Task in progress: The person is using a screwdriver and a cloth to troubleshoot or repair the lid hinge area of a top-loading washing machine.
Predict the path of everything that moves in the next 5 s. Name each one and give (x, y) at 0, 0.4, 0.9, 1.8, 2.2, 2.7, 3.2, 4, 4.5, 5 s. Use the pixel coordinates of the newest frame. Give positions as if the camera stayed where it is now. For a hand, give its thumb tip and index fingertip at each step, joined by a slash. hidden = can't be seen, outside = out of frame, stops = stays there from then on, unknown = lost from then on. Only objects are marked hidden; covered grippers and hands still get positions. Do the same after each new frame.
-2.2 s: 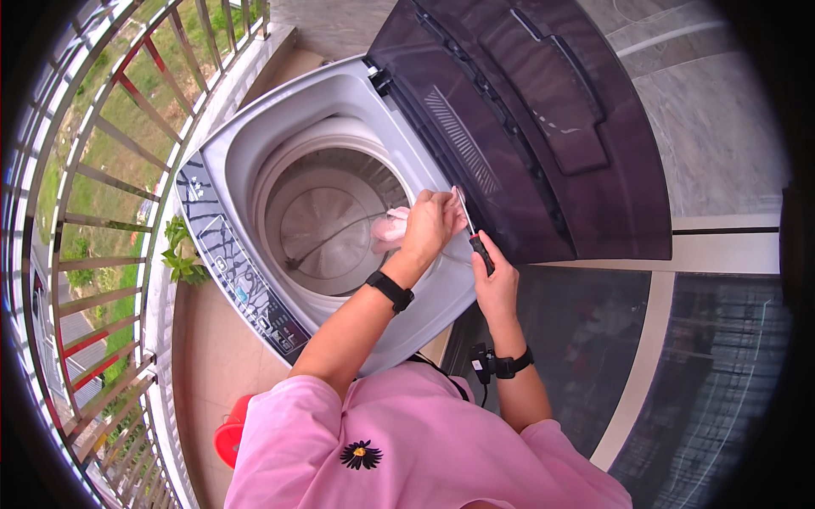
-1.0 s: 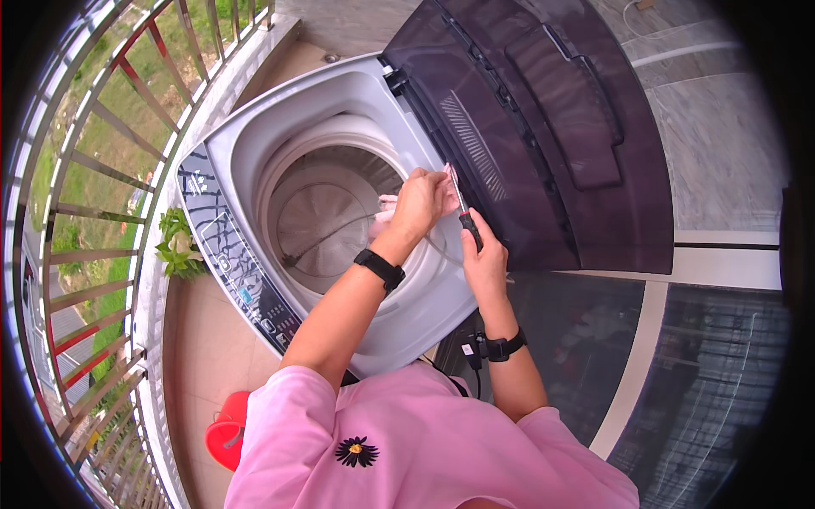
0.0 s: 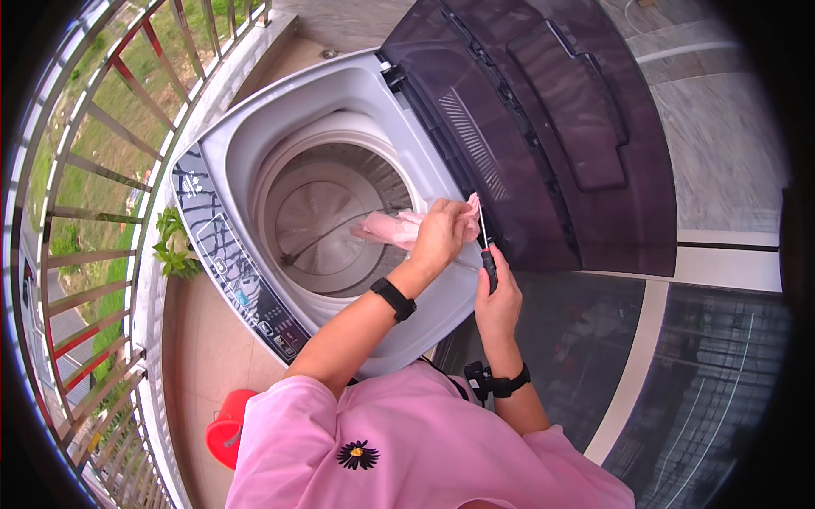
pink cloth: (407, 228) (420, 235) (416, 236) (417, 237) (435, 251) (450, 256) (417, 235) (486, 236) (447, 248) (433, 250)
screwdriver with black and red handle: (486, 249) (494, 273) (492, 271) (504, 316) (523, 307) (538, 303) (528, 300) (534, 289) (527, 292) (529, 278)
left hand: (460, 220)/(464, 209) (473, 243)/(477, 232) (476, 240)/(480, 230) (471, 235)/(476, 228) (494, 241)/(495, 233) (493, 266)/(500, 256) (458, 252)/(457, 247) (487, 228)/(476, 222) (497, 251)/(486, 245) (493, 246)/(478, 248)
right hand: (483, 272)/(495, 248) (485, 293)/(498, 269) (484, 287)/(498, 264) (498, 339)/(510, 320) (516, 330)/(529, 310) (532, 324)/(544, 305) (527, 321)/(537, 301) (528, 314)/(536, 293) (521, 318)/(532, 295) (531, 295)/(534, 275)

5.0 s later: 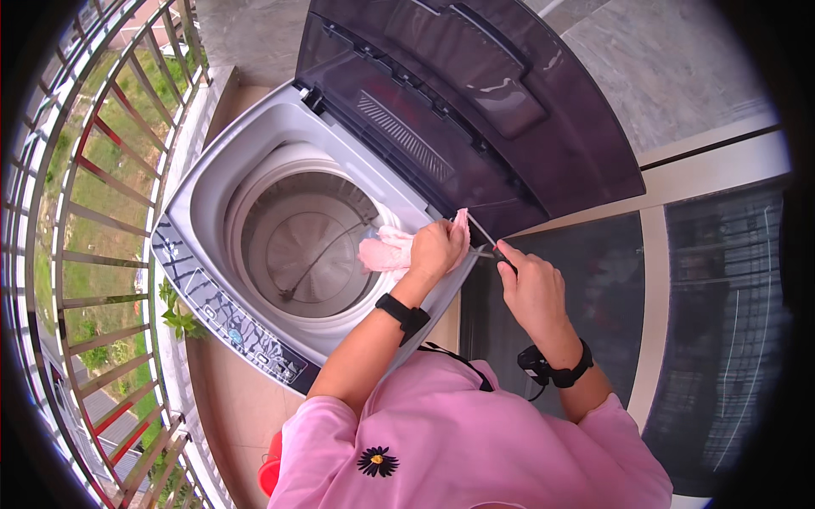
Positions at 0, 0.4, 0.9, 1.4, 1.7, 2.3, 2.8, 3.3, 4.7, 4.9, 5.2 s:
pink cloth: (402, 248) (397, 252) (422, 247) (422, 237) (444, 248) (420, 236) (396, 237) (390, 238) stops
screwdriver with black and red handle: (495, 249) (496, 261) (485, 268) (490, 260) (490, 286) (471, 259) (488, 268) (469, 255) (461, 252) (455, 246) (459, 243)
left hand: (458, 227)/(447, 234) (460, 244)/(448, 246) (421, 231)/(412, 238) (448, 272)/(453, 251) (444, 268)/(459, 250) (437, 265)/(437, 245) (429, 243)/(431, 217) (427, 236)/(417, 219) (429, 237)/(419, 221) (436, 243)/(427, 223) (432, 245)/(428, 225)
right hand: (502, 266)/(500, 245) (503, 279)/(504, 261) (492, 289)/(492, 267) (494, 286)/(493, 265) (500, 301)/(495, 279) (476, 280)/(477, 257) (494, 285)/(493, 261) (473, 272)/(473, 254) (463, 268)/(465, 246) (453, 265)/(461, 245) (463, 260)/(463, 239)

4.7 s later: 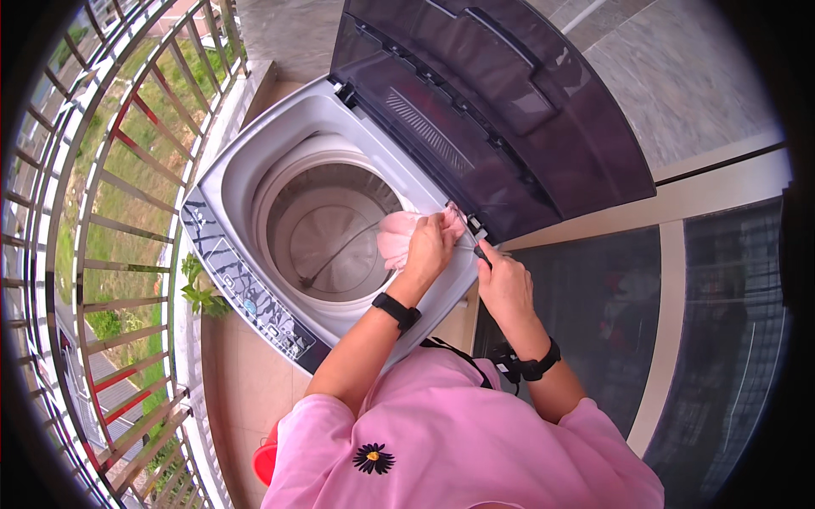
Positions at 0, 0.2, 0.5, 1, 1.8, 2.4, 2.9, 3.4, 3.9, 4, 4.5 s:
screwdriver with black and red handle: (476, 248) (472, 242) (475, 239) (478, 239) (472, 242) (480, 238) (470, 242) (485, 225) (483, 234) (483, 233) (485, 228)
left hand: (448, 233)/(439, 217) (454, 239)/(447, 219) (450, 241)/(447, 222) (454, 245)/(452, 233) (461, 242)/(455, 236) (456, 240)/(451, 230) (456, 236)/(452, 222) (459, 239)/(457, 228) (456, 240)/(457, 228) (451, 237)/(452, 226) (455, 246)/(454, 232)
right hand: (477, 265)/(481, 243) (468, 261)/(477, 242) (478, 256)/(480, 236) (480, 256)/(481, 236) (470, 260)/(477, 240) (490, 254)/(489, 233) (470, 259)/(476, 238) (493, 239)/(487, 220) (490, 251)/(487, 230) (488, 249)/(487, 228) (493, 243)/(488, 225)

